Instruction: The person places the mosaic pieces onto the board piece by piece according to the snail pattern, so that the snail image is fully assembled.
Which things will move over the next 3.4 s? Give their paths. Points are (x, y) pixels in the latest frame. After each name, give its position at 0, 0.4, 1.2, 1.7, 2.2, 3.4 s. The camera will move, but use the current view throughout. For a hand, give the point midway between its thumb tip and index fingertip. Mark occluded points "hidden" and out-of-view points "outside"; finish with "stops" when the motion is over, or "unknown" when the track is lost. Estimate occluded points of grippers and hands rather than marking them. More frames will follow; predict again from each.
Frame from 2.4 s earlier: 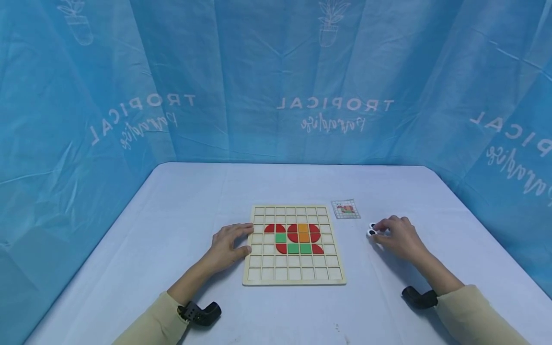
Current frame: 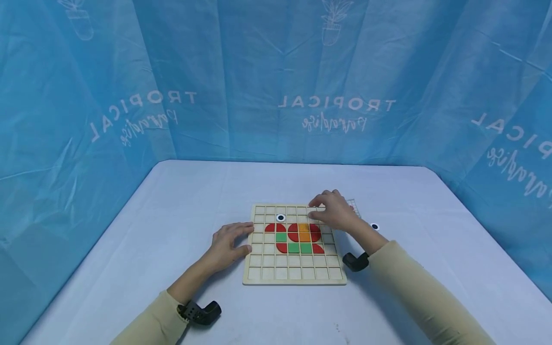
white round eye piece with black dot: (375, 227) (375, 227) (374, 226) (374, 225) (325, 211) (269, 217)
right hand: (303, 211) (347, 214) (366, 226) (365, 225) (317, 213) (263, 218)

